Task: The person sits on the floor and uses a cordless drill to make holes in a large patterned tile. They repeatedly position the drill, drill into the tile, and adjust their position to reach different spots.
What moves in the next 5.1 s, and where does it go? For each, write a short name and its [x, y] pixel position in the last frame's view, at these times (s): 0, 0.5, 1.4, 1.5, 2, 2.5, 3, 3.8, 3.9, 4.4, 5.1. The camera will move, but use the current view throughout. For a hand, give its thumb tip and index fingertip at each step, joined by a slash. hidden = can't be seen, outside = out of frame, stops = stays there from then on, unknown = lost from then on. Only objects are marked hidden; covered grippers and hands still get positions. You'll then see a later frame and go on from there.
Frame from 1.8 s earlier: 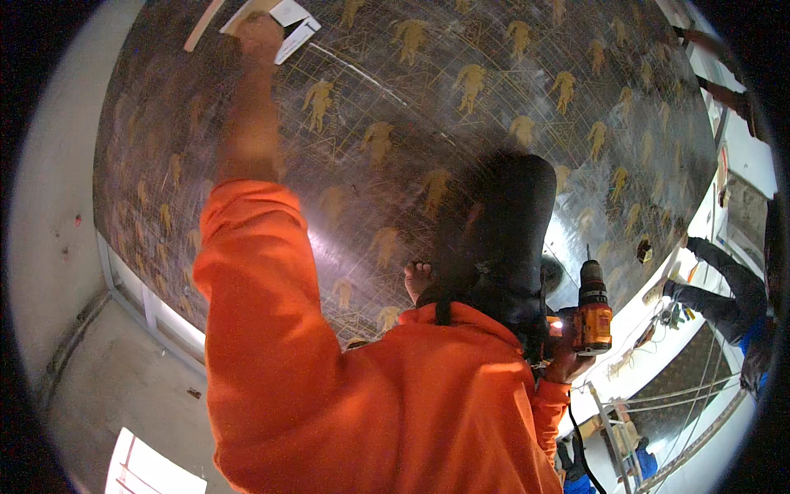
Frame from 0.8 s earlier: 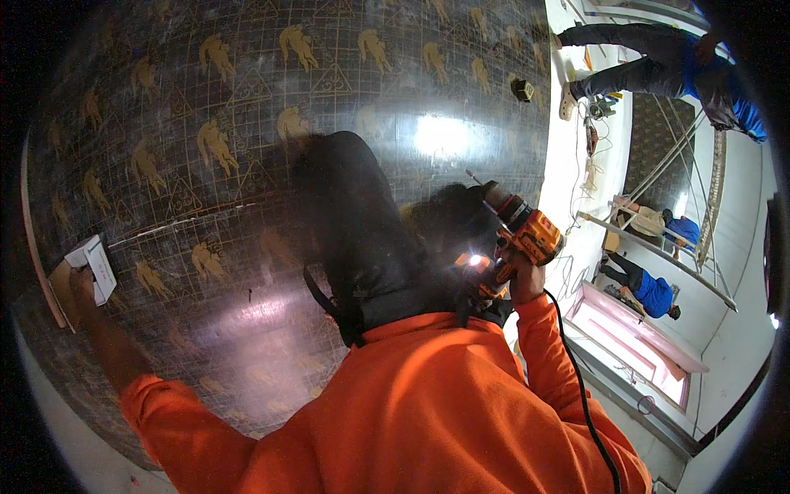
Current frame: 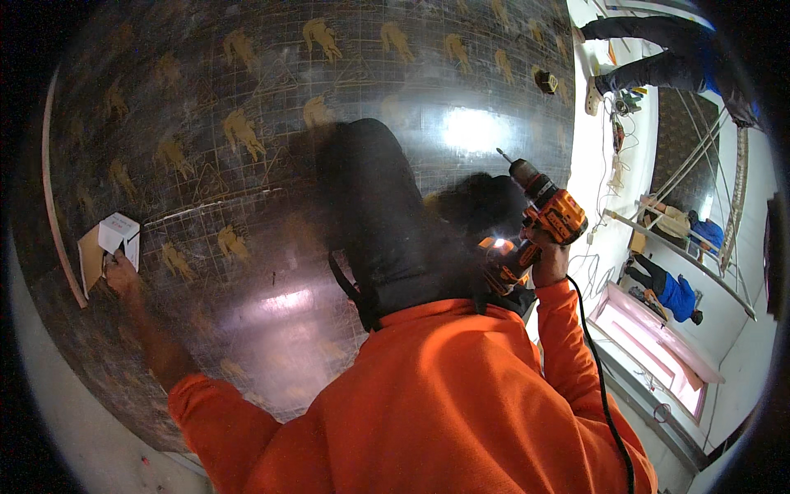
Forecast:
orange and black cordless drill: [554, 215] [550, 214] [534, 187] [545, 174] [491, 227] [467, 242] [460, 229] [462, 228] [462, 227] [463, 225] [470, 219]
left hand: [117, 250]/[112, 254] [99, 271]/[96, 271] [321, 92]/[328, 93] [433, 83]/[441, 82] [425, 172]/[434, 181] [434, 190]/[438, 201] [437, 187]/[446, 190] [436, 187]/[444, 188] [437, 187]/[443, 188] [436, 185]/[447, 191] [456, 188]/[472, 199]
right hand: [535, 233]/[534, 217] [533, 232]/[533, 212] [528, 211]/[511, 187] [520, 189]/[518, 168] [500, 228]/[495, 201] [492, 238]/[487, 209] [485, 224]/[478, 198] [483, 226]/[479, 196] [486, 221]/[480, 197] [483, 225]/[476, 197] [484, 216]/[478, 194]

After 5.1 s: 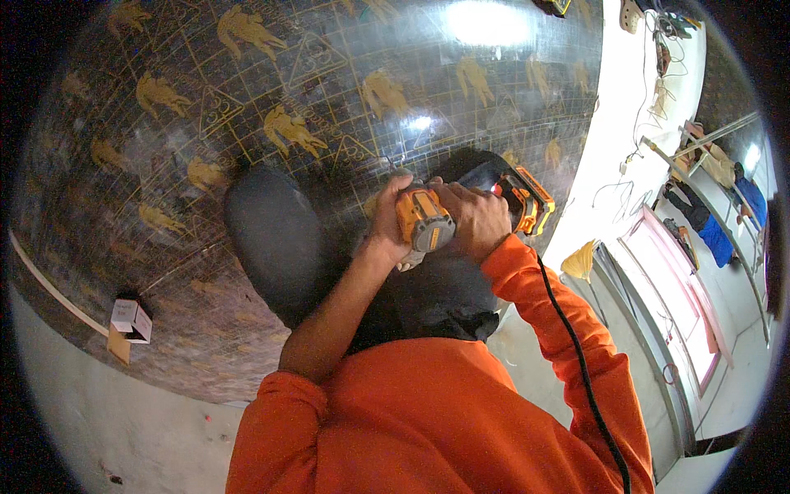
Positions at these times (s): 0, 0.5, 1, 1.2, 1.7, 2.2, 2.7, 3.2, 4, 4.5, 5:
right hand: [443, 212]/[435, 181] [445, 213]/[435, 184] [445, 209]/[437, 180] [445, 214]/[434, 180] [447, 212]/[434, 181] [447, 213]/[426, 174] [441, 215]/[420, 178] [441, 222]/[428, 184] [445, 221]/[436, 187] [445, 214]/[433, 185] [446, 216]/[425, 177]

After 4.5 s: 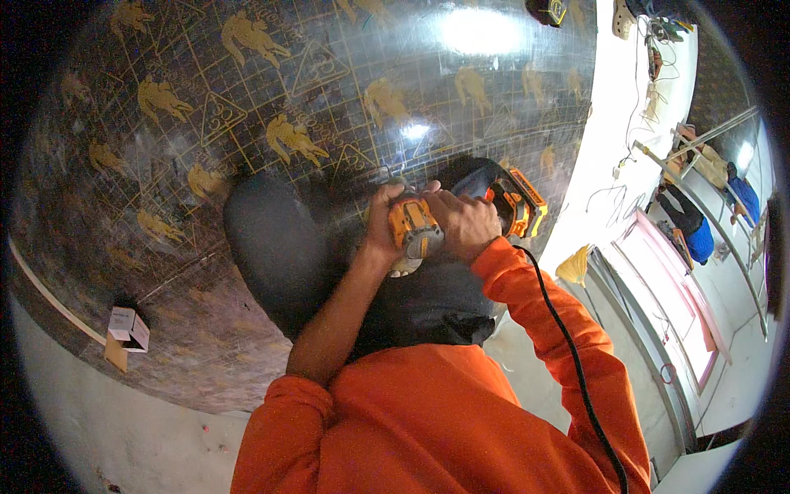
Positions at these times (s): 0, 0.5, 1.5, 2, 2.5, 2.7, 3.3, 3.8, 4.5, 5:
orange and black cordless drill: [415, 226] [416, 225] [417, 225] [419, 221] [418, 226] [427, 211] [423, 219] [424, 231] [421, 225] [403, 213]
left hand: [396, 181]/[431, 181] [397, 184]/[422, 188] [399, 184]/[435, 184] [398, 180]/[432, 180] [401, 181]/[433, 184] [402, 175]/[436, 176] [400, 179]/[432, 187] [409, 192]/[423, 198] [408, 188]/[421, 195] [389, 179]/[402, 181]
right hand: [441, 217]/[429, 189] [442, 219]/[421, 182] [435, 232]/[421, 182] [441, 219]/[426, 185] [439, 227]/[428, 188] [447, 218]/[434, 176] [446, 219]/[437, 191] [443, 231]/[434, 197] [444, 217]/[432, 190] [431, 208]/[419, 183]

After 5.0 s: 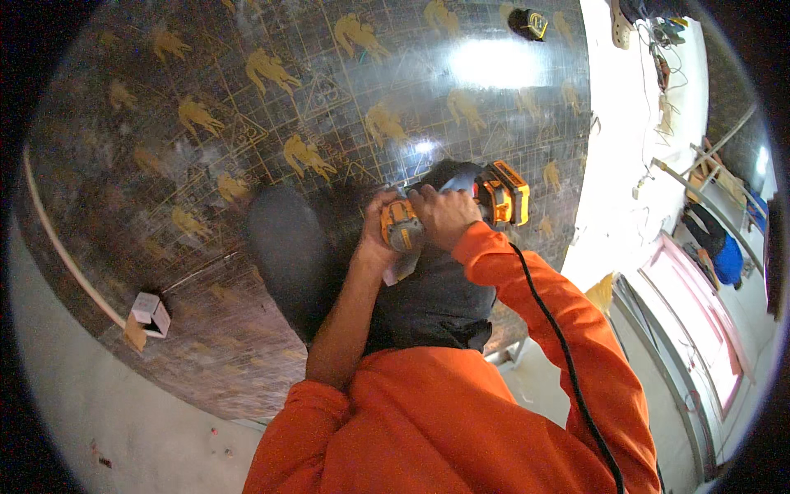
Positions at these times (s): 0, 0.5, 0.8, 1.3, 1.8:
orange and black cordless drill: [402, 224] [391, 226] [405, 231] [417, 230] [421, 230]
left hand: [390, 192]/[402, 194] [369, 192]/[381, 189] [385, 200]/[401, 195] [400, 198]/[424, 191] [402, 197]/[420, 189]
right hand: [428, 219]/[418, 196] [415, 212]/[394, 184] [430, 222]/[404, 190] [440, 225]/[415, 195] [446, 224]/[421, 196]

